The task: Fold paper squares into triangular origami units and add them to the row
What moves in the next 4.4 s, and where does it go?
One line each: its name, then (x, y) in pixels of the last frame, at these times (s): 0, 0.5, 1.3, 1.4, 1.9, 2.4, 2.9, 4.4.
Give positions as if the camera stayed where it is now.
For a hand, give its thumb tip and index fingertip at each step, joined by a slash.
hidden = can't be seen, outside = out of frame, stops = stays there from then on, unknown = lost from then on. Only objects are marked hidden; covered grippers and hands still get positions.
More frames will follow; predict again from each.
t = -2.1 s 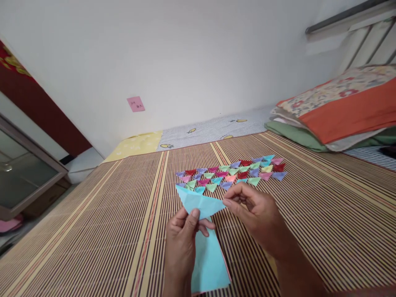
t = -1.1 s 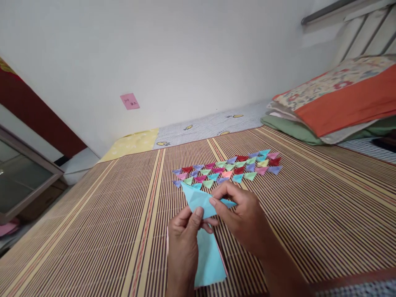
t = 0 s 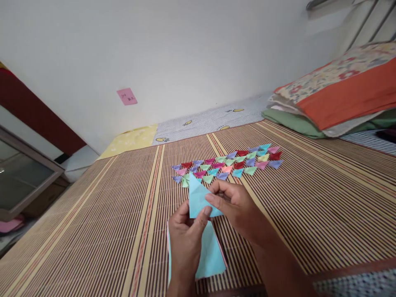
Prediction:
light blue folded origami paper: (200, 199) (198, 196) (208, 195) (208, 195) (208, 204) (196, 193) (201, 197) (212, 208)
left hand: (212, 206)/(209, 204) (210, 203)/(211, 216) (208, 206)/(204, 222) (208, 207)/(204, 224) (216, 215)/(216, 226) (199, 203)/(201, 210) (202, 206)/(203, 217) (201, 204)/(204, 202)
right hand: (206, 196)/(212, 204) (203, 193)/(210, 200) (213, 189)/(219, 196) (213, 190)/(219, 197) (214, 196)/(218, 203) (194, 203)/(203, 217) (230, 174)/(235, 190) (212, 205)/(216, 213)

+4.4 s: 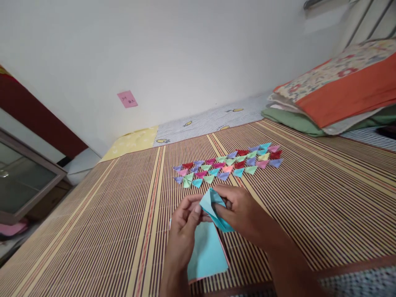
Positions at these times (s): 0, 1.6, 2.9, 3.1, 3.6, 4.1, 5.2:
light blue folded origami paper: (213, 207) (217, 202) (190, 206) (192, 205) (193, 202) (200, 202) (197, 203)
left hand: (202, 204)/(205, 201) (205, 208)/(219, 221) (185, 198)/(184, 197) (188, 198)/(187, 199) (190, 200)/(188, 203) (189, 199)/(192, 217) (194, 201)/(195, 202)

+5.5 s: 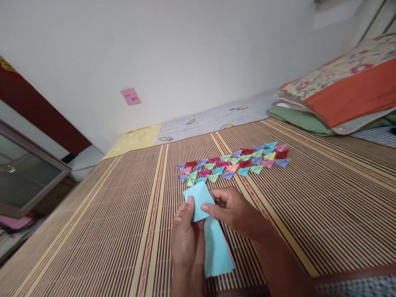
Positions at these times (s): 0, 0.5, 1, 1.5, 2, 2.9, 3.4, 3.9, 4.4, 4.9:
light blue folded origami paper: (199, 200) (200, 196) (197, 197) (202, 202) (205, 208) (209, 209) (207, 209) (210, 213) stops
left hand: (198, 196)/(199, 195) (200, 199)/(199, 195) (198, 198)/(193, 194) (199, 199)/(200, 208) (200, 201)/(195, 213) (198, 202)/(196, 197) (196, 203)/(193, 211) (204, 206)/(199, 203) (201, 205)/(198, 213) (200, 206)/(200, 210)
right hand: (202, 206)/(213, 214) (203, 206)/(207, 211) (211, 201)/(218, 215) (210, 201)/(209, 191) (207, 197)/(215, 204) (206, 192)/(204, 201) (201, 200)/(198, 200) (205, 195)/(204, 201) (203, 200)/(201, 204) (202, 201)/(198, 203)

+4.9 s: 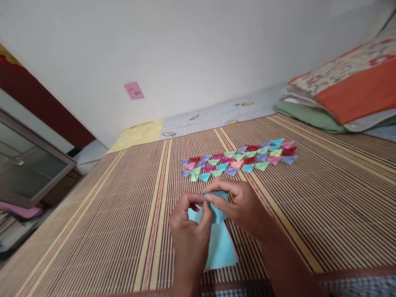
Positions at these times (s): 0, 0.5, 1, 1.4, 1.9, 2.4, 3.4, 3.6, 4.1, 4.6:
light blue folded origami paper: (217, 206) (221, 207) (220, 201) (210, 203) (202, 200) (201, 199) (201, 198) (202, 200) (205, 206) (207, 208)
left hand: (204, 201)/(204, 205) (217, 205)/(215, 212) (218, 204)/(211, 191) (211, 199)/(208, 208) (204, 195)/(201, 195) (203, 195)/(198, 195) (203, 205)/(198, 198) (204, 202)/(200, 200) (204, 199)/(202, 209) (206, 198)/(202, 212)
right hand: (208, 195)/(204, 197) (215, 183)/(212, 192) (220, 176)/(216, 185) (214, 186)/(211, 191) (215, 183)/(210, 187) (216, 195)/(205, 193) (213, 193)/(208, 193) (211, 193)/(210, 196) (210, 194)/(214, 200) (209, 192)/(211, 197)

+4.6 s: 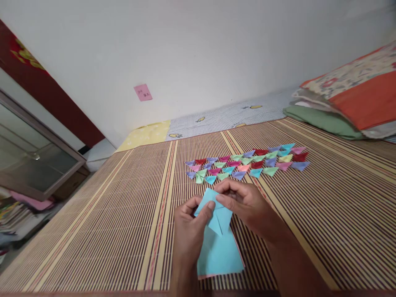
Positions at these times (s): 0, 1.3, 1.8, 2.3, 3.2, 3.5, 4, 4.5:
left hand: (214, 201)/(209, 214) (217, 202)/(212, 217) (219, 204)/(211, 218) (217, 204)/(211, 217) (214, 201)/(207, 209) (214, 200)/(206, 208) (215, 201)/(205, 197) (214, 203)/(209, 212)
right hand: (216, 195)/(218, 199) (220, 197)/(224, 202) (220, 197)/(223, 202) (218, 197)/(222, 202) (217, 196)/(222, 203) (217, 196)/(223, 203) (216, 196)/(218, 190) (214, 198)/(215, 193)

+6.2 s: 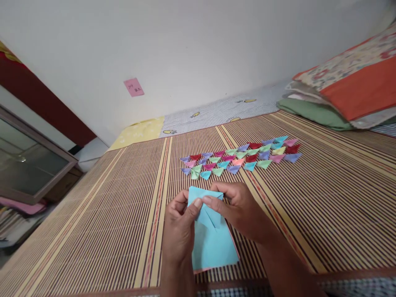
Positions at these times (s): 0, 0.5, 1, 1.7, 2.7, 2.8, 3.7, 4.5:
light blue folded origami paper: (206, 206) (209, 207) (216, 206) (228, 195) (205, 198) (208, 199) (199, 184) (198, 192)
left hand: (201, 199)/(199, 200) (208, 198)/(203, 208) (221, 203)/(213, 212) (198, 196)/(200, 204) (203, 192)/(199, 193) (206, 194)/(201, 195) (192, 191)/(192, 200) (178, 188)/(187, 178)
right hand: (202, 197)/(217, 209) (218, 189)/(222, 194) (214, 185)/(217, 195) (224, 177)/(228, 188) (207, 194)/(211, 196) unknown

